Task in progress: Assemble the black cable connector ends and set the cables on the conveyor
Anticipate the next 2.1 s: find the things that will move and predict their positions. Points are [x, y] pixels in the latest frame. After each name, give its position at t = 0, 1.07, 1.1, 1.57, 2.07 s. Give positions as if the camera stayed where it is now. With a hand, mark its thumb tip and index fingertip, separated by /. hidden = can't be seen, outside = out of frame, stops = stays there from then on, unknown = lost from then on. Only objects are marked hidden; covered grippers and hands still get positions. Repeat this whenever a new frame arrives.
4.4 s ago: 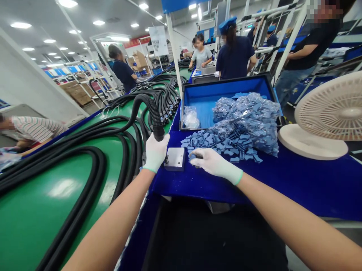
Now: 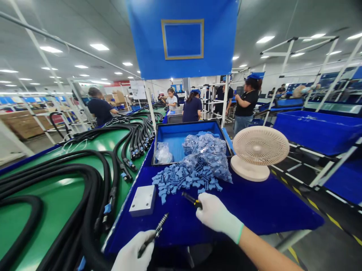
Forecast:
black corrugated cable with connector: [147, 242] [135, 229] [135, 229] [138, 225] [146, 207]
yellow and black pliers: [196, 202] [163, 229] [163, 229] [166, 226] [169, 221]
left hand: [151, 240]/[156, 233] [146, 223]/[147, 216] [146, 224]/[147, 216] [149, 218]/[153, 210] [159, 205]/[162, 198]
right hand: [200, 210]/[201, 209] [164, 252]/[150, 235] [164, 252]/[150, 235] [180, 235]/[171, 238] [171, 229]/[172, 224]

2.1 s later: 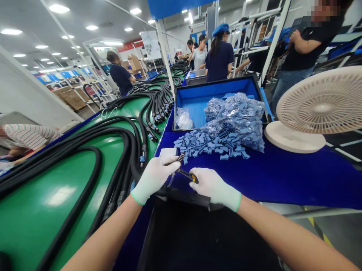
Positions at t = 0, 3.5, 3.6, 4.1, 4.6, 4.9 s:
black corrugated cable with connector: [169, 163] hidden [139, 136] [147, 138] [141, 138] [143, 138]
yellow and black pliers: [191, 176] [223, 170] stops
small blue plastic clip: hidden hidden hidden [208, 148] [167, 156] [161, 150]
right hand: [193, 183]/[193, 179] [223, 157]/[220, 154] [221, 155]/[221, 153] [206, 153]/[204, 151] [166, 162]/[161, 162] [158, 155]/[162, 157]

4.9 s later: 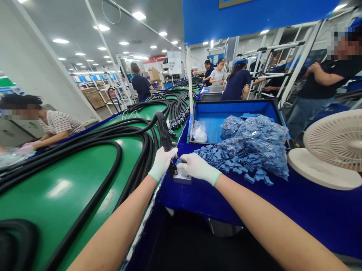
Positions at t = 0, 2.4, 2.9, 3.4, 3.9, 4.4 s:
black corrugated cable with connector: hidden hidden hidden [192, 190] [184, 187] [188, 181]
yellow and black pliers: [240, 191] [240, 191] [240, 191] [229, 184] [235, 188] [198, 187]

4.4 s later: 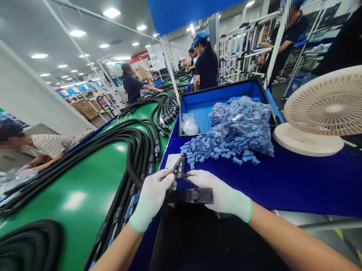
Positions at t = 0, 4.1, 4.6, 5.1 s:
black corrugated cable with connector: [169, 175] hidden [180, 217] [141, 161]
yellow and black pliers: [188, 178] hidden [229, 175] [229, 175]

